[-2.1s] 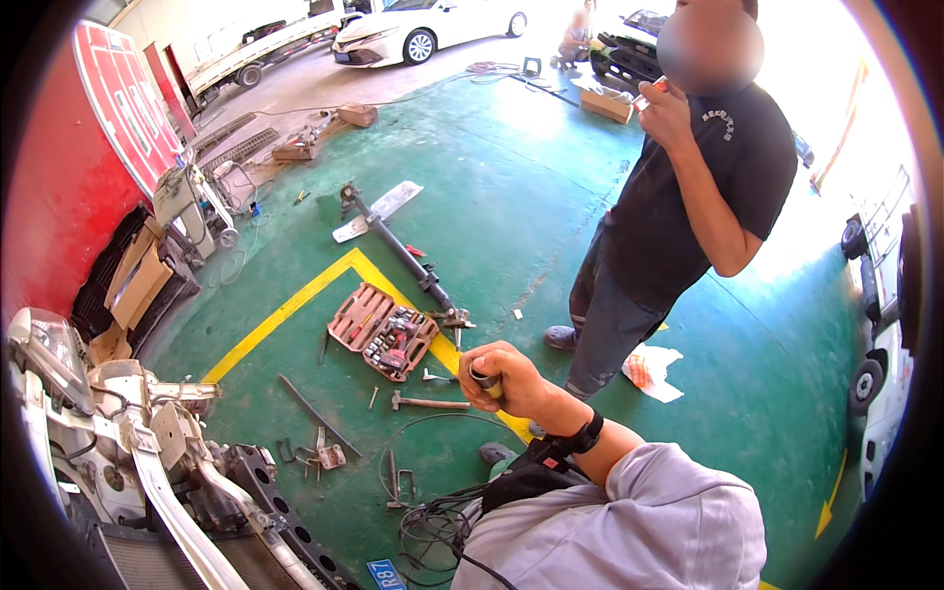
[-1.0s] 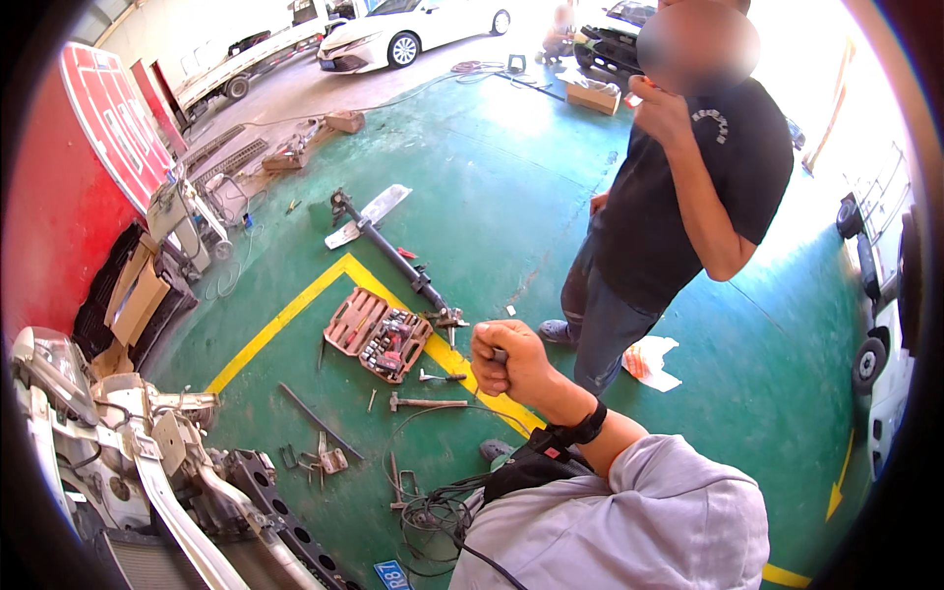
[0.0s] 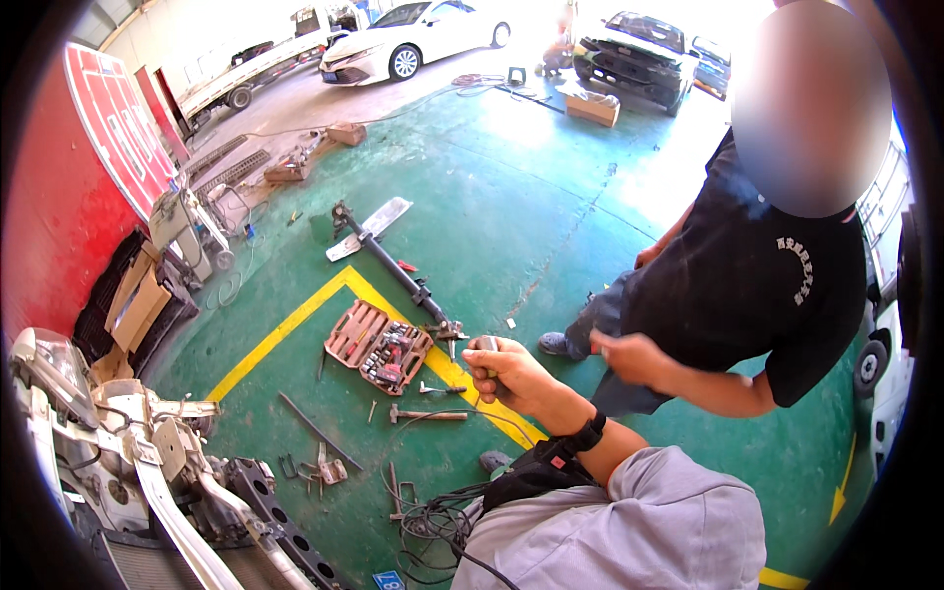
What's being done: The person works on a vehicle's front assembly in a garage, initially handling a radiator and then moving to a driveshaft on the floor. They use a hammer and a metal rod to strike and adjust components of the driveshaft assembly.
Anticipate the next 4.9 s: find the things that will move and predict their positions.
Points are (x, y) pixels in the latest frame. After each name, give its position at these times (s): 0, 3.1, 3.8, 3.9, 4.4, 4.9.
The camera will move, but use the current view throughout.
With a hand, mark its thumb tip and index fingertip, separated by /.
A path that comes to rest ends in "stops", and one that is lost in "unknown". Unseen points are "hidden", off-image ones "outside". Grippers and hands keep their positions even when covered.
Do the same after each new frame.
metal socket with yellow band: (490, 358) (521, 358) (542, 365) (540, 366) (543, 376) (496, 317)
right hand: (468, 352)/(475, 354) (520, 323)/(506, 352) (528, 346)/(521, 348) (528, 349)/(520, 351) (531, 366)/(525, 361) (477, 298)/(477, 293)

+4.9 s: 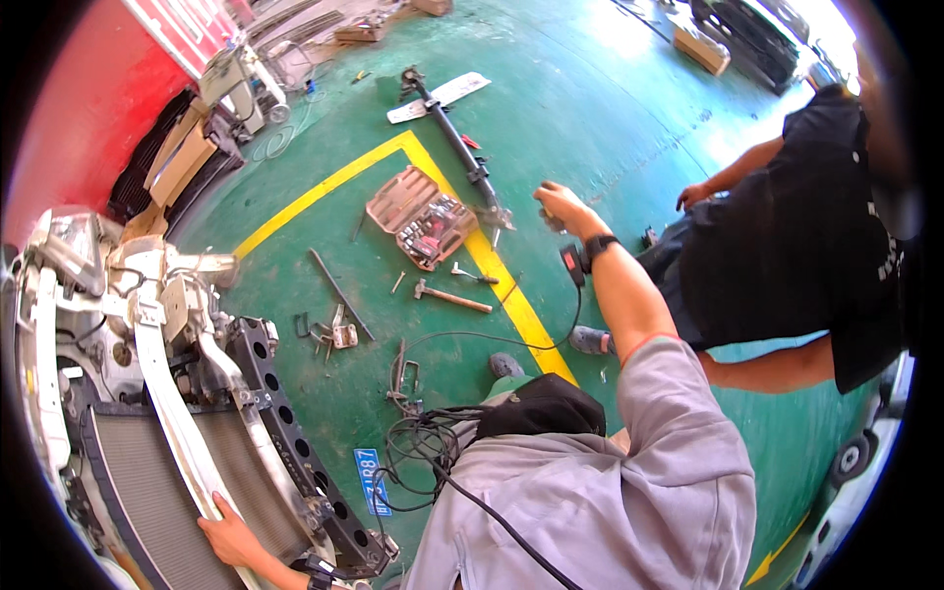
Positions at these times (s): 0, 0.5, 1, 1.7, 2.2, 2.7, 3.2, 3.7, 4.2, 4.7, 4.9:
metal socket with yellow band: (552, 220) (624, 214) (537, 267) (544, 278) (543, 284) (542, 284) (545, 284) (541, 278) (533, 275) (528, 273) (521, 265)
right hand: (537, 194)/(538, 189) (631, 189)/(619, 193) (534, 237)/(526, 251) (539, 249)/(531, 262) (537, 255)/(529, 267) (536, 254)/(528, 268) (539, 252)/(533, 267) (534, 249)/(528, 263) (525, 243)/(519, 258) (517, 241)/(514, 257) (513, 241)/(511, 259)

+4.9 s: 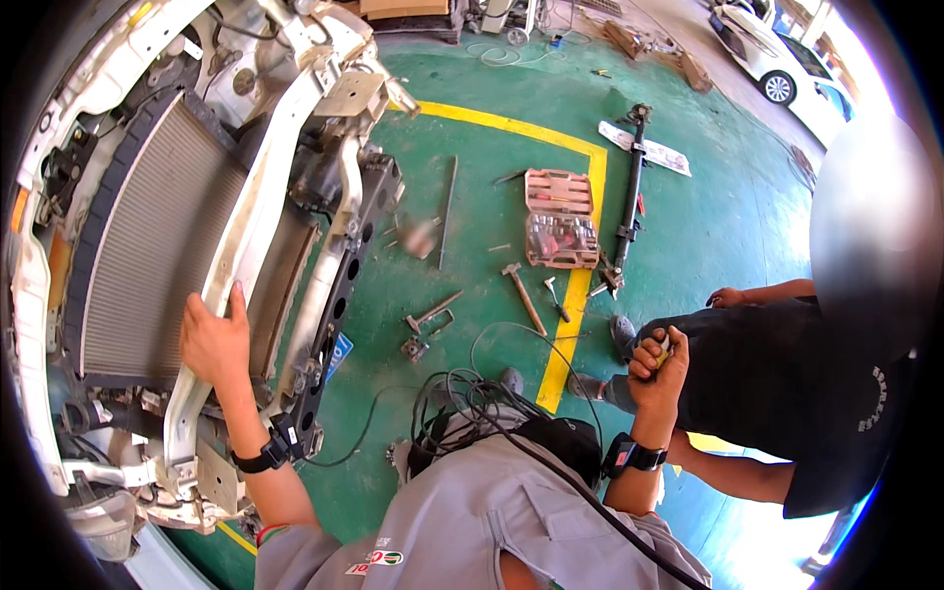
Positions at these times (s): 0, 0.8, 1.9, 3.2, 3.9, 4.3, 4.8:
metal socket with yellow band: (664, 347) (653, 343) (685, 335) (677, 291) (582, 130) (566, 88) (545, 45)
left hand: (232, 285)/(199, 304) (227, 285)/(195, 302) (222, 286)/(191, 304) (206, 301)/(173, 311) (538, 119)/(541, 94) (562, 98)/(569, 84) (551, 50)/(554, 50)
right hand: (674, 326)/(663, 336) (667, 308)/(652, 326) (695, 307)/(685, 318) (685, 270)/(676, 274) (579, 117)/(569, 126) (559, 75)/(561, 83) (572, 29)/(572, 35)

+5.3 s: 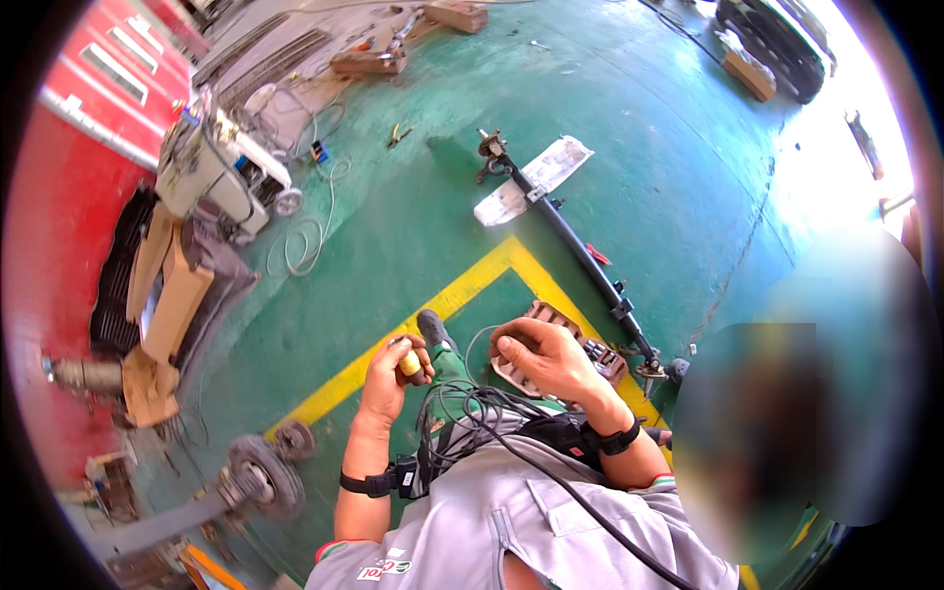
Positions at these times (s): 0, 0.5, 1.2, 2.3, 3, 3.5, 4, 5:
metal socket with yellow band: (409, 360) (324, 223) hidden (441, 61) (458, 66) (460, 69) (468, 81) (490, 120)
black axle beam with steering knuckles: (575, 248) (575, 248) (575, 248) (575, 248) (532, 223) (549, 235) (570, 245) (601, 352)
left hand: (402, 342)/(418, 345) (341, 194)/(341, 218) (287, 193)/(276, 200) (439, 63)/(443, 61) (458, 67)/(463, 67) (459, 68)/(464, 69) (470, 74)/(474, 73) (484, 123)/(489, 118)
right hand: (505, 343)/(498, 339) (492, 165)/(485, 172) (483, 65)/(479, 70) (464, 135)/(462, 133) (486, 142)/(483, 143) (482, 141)/(476, 140) (457, 136)/(449, 137) (391, 226)/(384, 225)

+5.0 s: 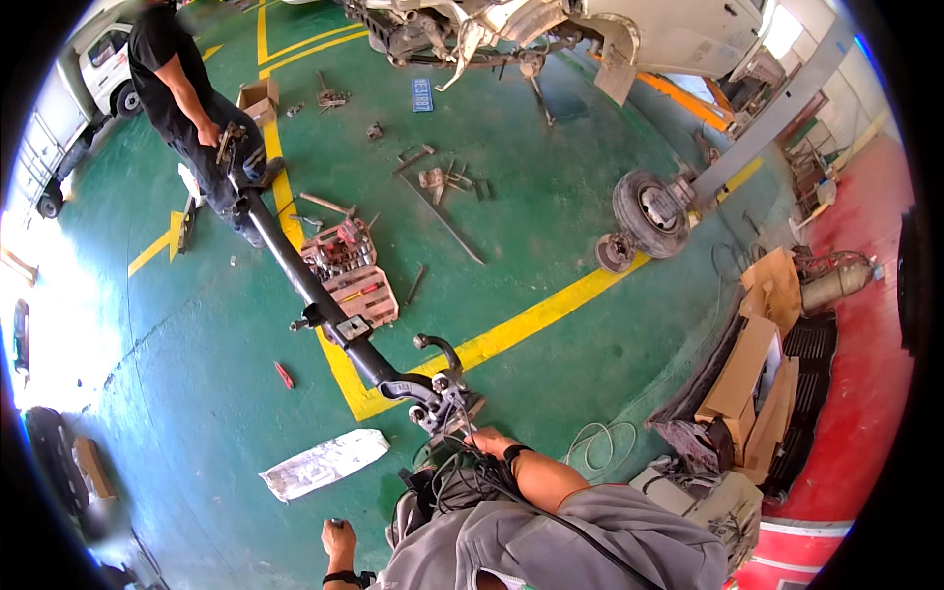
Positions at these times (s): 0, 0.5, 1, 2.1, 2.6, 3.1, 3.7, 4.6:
metal socket with yellow band: (336, 524) (345, 477) (387, 449) (498, 238) (506, 181) (490, 160) (485, 155) (489, 152)
black axle beam with steering knuckles: (299, 271) (330, 207) (380, 159) (446, 120) (444, 125) (442, 122) stops
left hand: (343, 522)/(337, 526) (351, 471)/(345, 479) (399, 441)/(395, 452) (500, 230)/(503, 240) (508, 176)/(508, 185) (495, 155)/(495, 163) (490, 149)/(491, 156) (494, 147)/(496, 153)
right hand: (466, 442)/(474, 446) (475, 339)/(484, 343) (512, 251)/(519, 252) (521, 169)/(527, 166) (513, 178)/(518, 175) (498, 169)/(502, 167) (490, 167)/(492, 170) (490, 169)/(493, 175)

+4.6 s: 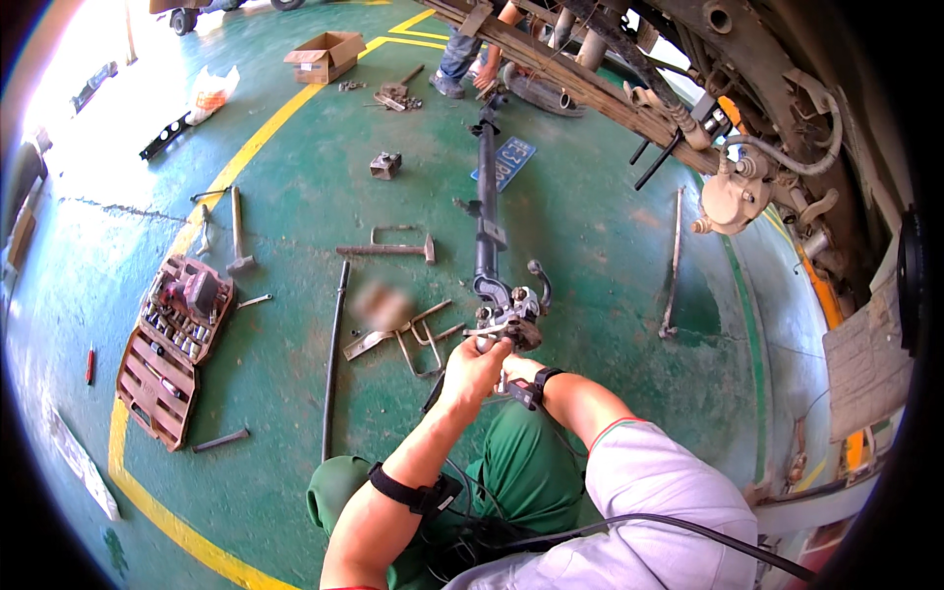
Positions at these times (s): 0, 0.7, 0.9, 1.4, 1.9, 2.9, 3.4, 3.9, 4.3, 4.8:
metal socket with yellow band: (484, 344) (485, 341) (488, 341) (488, 340) (483, 338) (514, 337) (515, 346) (507, 346) (499, 349) (497, 347)
black axle beam with steering knuckles: (487, 199) (487, 200) (489, 201) (489, 200) (485, 202) (499, 201) (509, 202) (507, 202) stops
left hand: (507, 339)/(500, 356) (506, 334)/(501, 354) (509, 332)/(506, 352) (509, 334)/(505, 352) (505, 332)/(500, 349) (538, 331)/(531, 349) (537, 343)/(533, 358) (528, 344)/(525, 362) stops
right hand: (494, 359)/(493, 372) (491, 359)/(492, 373) (492, 359)/(488, 370) (489, 359)/(485, 369) (478, 359)/(474, 370) (507, 371)/(505, 381) stops

